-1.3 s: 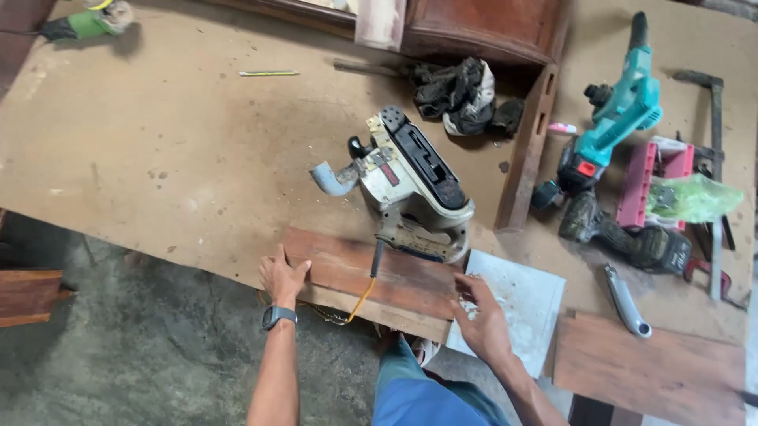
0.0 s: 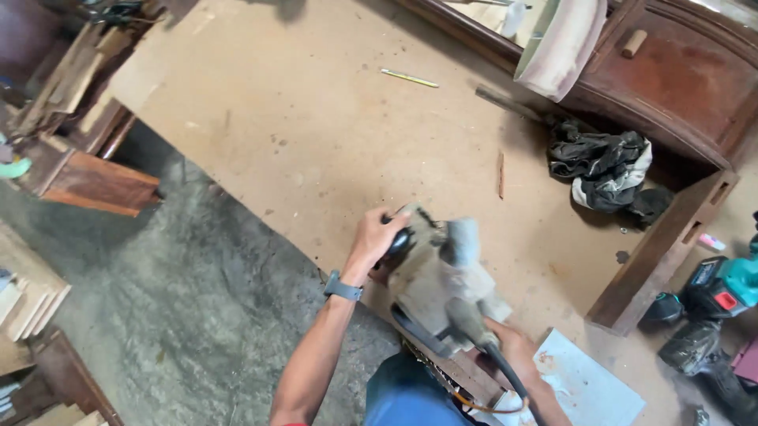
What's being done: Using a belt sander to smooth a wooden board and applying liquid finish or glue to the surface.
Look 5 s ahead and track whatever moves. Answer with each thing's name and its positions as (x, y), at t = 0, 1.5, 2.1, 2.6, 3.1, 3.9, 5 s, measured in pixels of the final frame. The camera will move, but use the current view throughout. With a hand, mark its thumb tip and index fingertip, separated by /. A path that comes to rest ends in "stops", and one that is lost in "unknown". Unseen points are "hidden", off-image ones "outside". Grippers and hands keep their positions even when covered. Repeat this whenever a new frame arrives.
belt sander: (441, 284) (501, 330) (426, 307) (406, 284) (491, 367) (390, 273) (405, 251)
left hand: (409, 211)/(386, 230) (437, 260)/(450, 276) (364, 255)/(362, 254) (349, 229)/(356, 233) (424, 302)/(431, 315) (331, 220)/(337, 225) (350, 194)/(352, 199)
right hand: (477, 356)/(471, 325) (548, 373)/(542, 366) (468, 336)/(465, 326) (448, 334)/(443, 318) (535, 417)/(535, 419) (431, 320)/(426, 305) (443, 294)/(441, 285)

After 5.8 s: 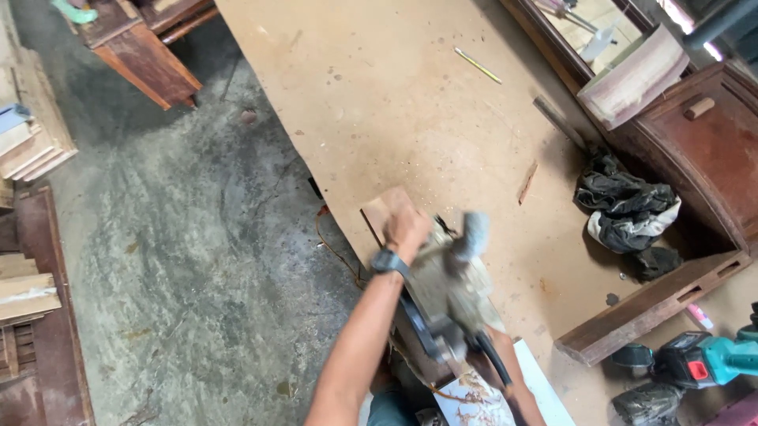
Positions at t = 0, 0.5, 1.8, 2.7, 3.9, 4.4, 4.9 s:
belt sander: (448, 290) (398, 200) (403, 283) (406, 269) (425, 238) (484, 347) (428, 333)
left hand: (418, 211)/(395, 187) (367, 132)/(366, 138) (373, 206)/(372, 215) (374, 198)/(378, 205) (395, 169)/(392, 178) (451, 261)/(450, 272) (404, 251)/(399, 260)
right hand: (472, 355)/(478, 348) (419, 251)/(426, 245) (424, 339)/(427, 328) (427, 332)/(429, 320) (445, 300)/(452, 290) (493, 421)/(506, 415) (435, 401)/(443, 382)

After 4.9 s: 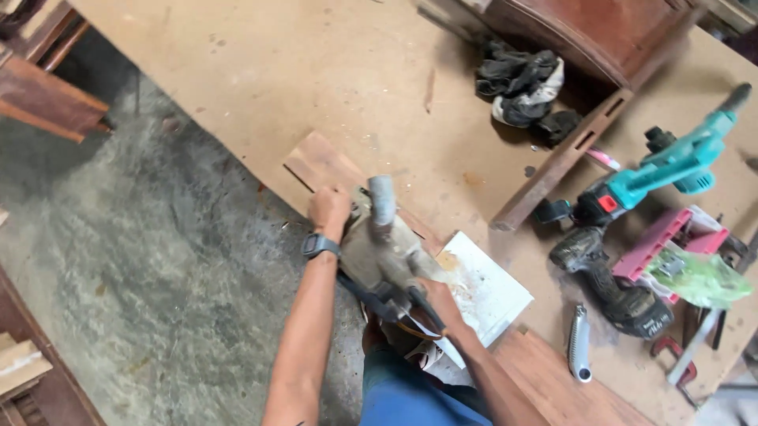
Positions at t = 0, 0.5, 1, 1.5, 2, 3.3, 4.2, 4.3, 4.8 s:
belt sander: (381, 254) (426, 242) (414, 252) (353, 245) (434, 142) (442, 145) (442, 140) (441, 137) (400, 154)
left hand: (334, 188)/(336, 198) (383, 170)/(384, 181) (374, 184)/(373, 192) (310, 191)/(303, 206) (377, 107)/(381, 109) (292, 207)/(307, 186) (355, 95)/(364, 86) (384, 92)/(396, 96) (353, 91)/(353, 109)
right hand: (406, 311)/(408, 293) (452, 301)/(459, 289) (435, 313)/(441, 301) (387, 288)/(379, 283) (450, 202)/(442, 181) (455, 217)/(453, 186) (450, 220)/(450, 189) (450, 228)/(450, 199) (428, 234)/(433, 217)

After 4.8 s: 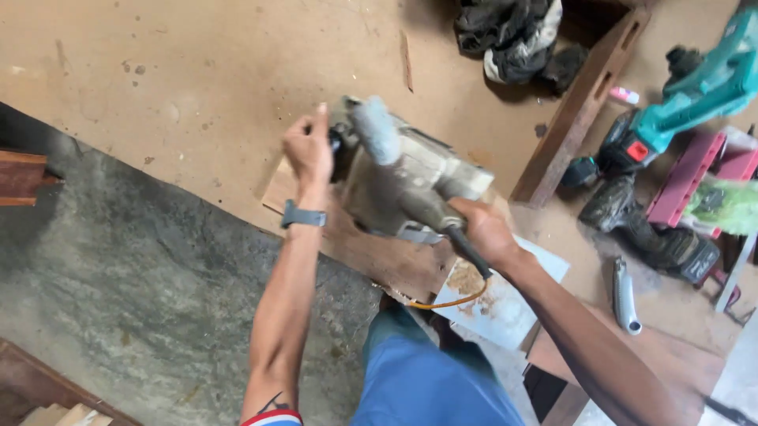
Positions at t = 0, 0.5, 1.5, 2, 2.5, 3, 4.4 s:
belt sander: (403, 178) (363, 258) (328, 157) (335, 115) (342, 107) stops
left hand: (323, 108)/(329, 128) (288, 194)/(289, 215) (246, 134)/(247, 148) (243, 97)/(257, 110) (286, 208)/(259, 188) (276, 203)/(263, 187) (279, 202)/(264, 185)
right hand: (449, 240)/(450, 221) (399, 302)/(397, 289) (383, 222)/(365, 191) (389, 162)/(380, 153) (449, 211)/(448, 177) (452, 288)/(480, 279) (444, 275)/(446, 265)

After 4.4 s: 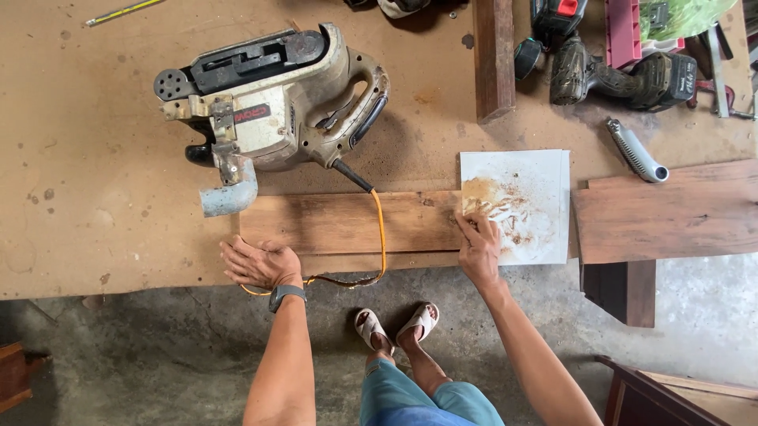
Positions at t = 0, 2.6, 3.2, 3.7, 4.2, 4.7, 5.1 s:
small white glue bottle: hidden outside outside (400, 190) (512, 412) (524, 314) (514, 254)
left hand: (261, 244)/(237, 236) outside outside unknown
right hand: (459, 227)/(455, 216) (400, 220)/(400, 208) (381, 210)/(388, 201) unknown

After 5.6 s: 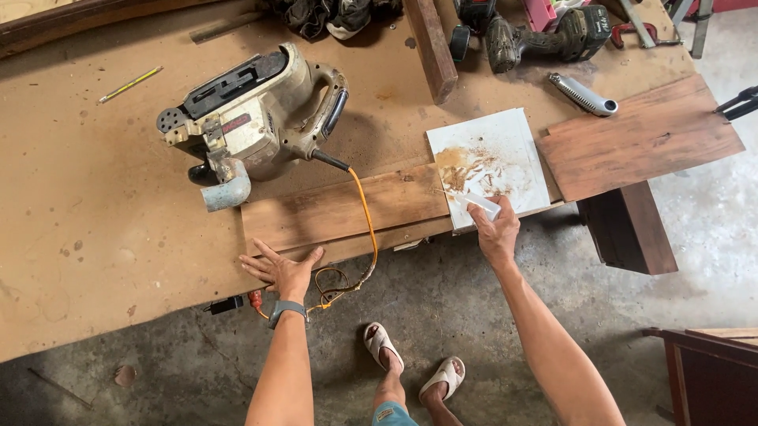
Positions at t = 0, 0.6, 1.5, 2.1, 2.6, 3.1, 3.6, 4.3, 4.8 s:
left hand: (322, 247)/(253, 241) (323, 247)/(253, 241) (324, 248)/(255, 241) (324, 247)/(254, 240) (323, 247)/(254, 241) (323, 246)/(254, 240) (323, 247)/(254, 241) (326, 248)/(256, 241) (327, 246)/(280, 241)

